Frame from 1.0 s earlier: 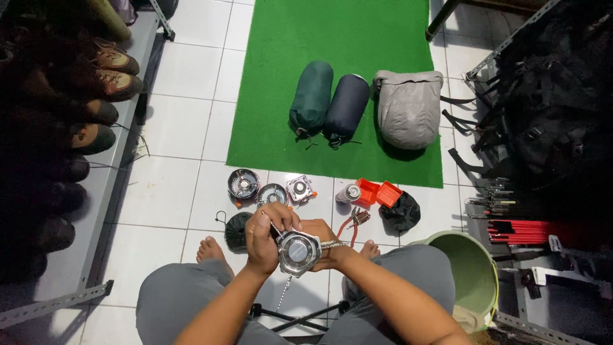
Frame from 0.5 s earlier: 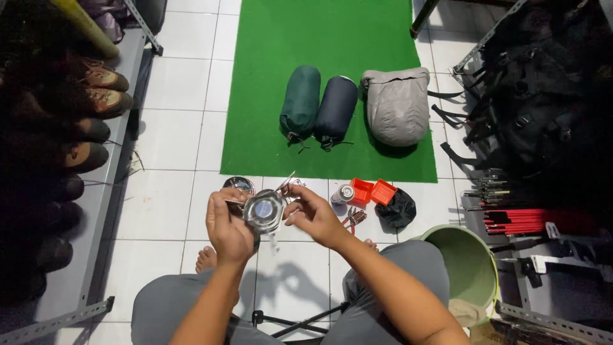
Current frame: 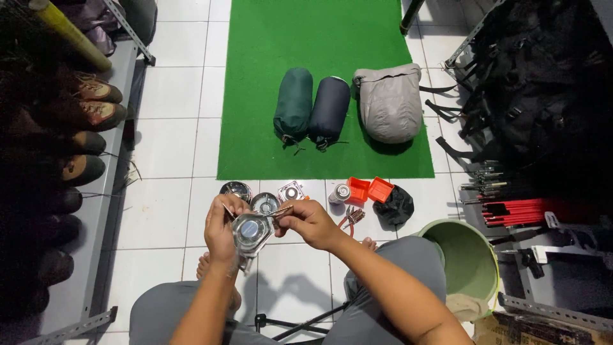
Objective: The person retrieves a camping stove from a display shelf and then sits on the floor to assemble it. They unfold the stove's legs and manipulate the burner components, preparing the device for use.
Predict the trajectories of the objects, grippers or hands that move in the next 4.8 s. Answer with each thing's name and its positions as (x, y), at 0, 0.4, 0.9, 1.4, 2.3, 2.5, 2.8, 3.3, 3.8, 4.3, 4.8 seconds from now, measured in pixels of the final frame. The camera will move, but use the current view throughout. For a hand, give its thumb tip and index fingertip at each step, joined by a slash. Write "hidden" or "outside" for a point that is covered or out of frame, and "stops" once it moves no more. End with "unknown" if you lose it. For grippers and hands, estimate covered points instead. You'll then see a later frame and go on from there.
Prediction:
silver folding camping stove: (250, 230) (261, 228) (271, 205) (272, 216) (276, 210) (272, 209) (271, 212) (271, 218) (273, 205) (275, 206) (281, 211)
left hand: (217, 199)/(231, 214) (226, 196)/(239, 193) (267, 241)/(255, 181) (282, 268)/(261, 186) (280, 237)/(270, 200) (266, 231)/(270, 196) (273, 240)/(267, 204) (275, 246)/(271, 212) (276, 241)/(261, 189) (280, 246)/(262, 193) (281, 245)/(268, 202)
right hand: (281, 220)/(277, 222) (287, 212)/(284, 217) (300, 194)/(296, 198) (297, 198)/(293, 203) (296, 192)/(294, 198) (294, 195)/(291, 197) (294, 200)/(292, 201) (292, 203)/(289, 204) (296, 193)/(294, 194) stops

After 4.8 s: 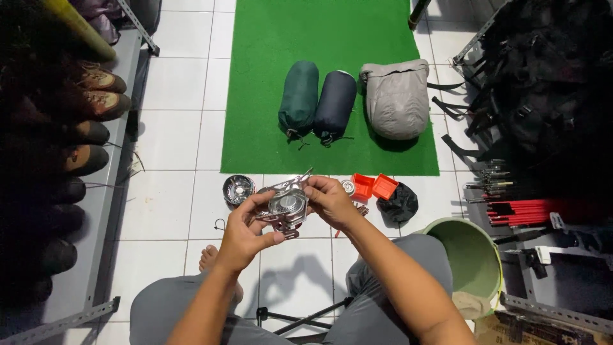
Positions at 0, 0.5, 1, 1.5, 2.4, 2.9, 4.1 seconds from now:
silver folding camping stove: (287, 205) (289, 207) (268, 205) (264, 207) (274, 216) (271, 230) (262, 210)
left hand: (288, 239)/(275, 196) (289, 232)/(272, 204) (268, 212)/(271, 190) (278, 213)/(257, 192) (293, 242)/(277, 197) (299, 249)/(279, 207) (255, 217)/(261, 195)
right hand: (304, 186)/(302, 189) (299, 188)/(295, 191) (290, 208)/(291, 203) (289, 206)/(304, 221) (285, 243)/(276, 194) (287, 256)/(275, 190) (276, 229)/(285, 219)

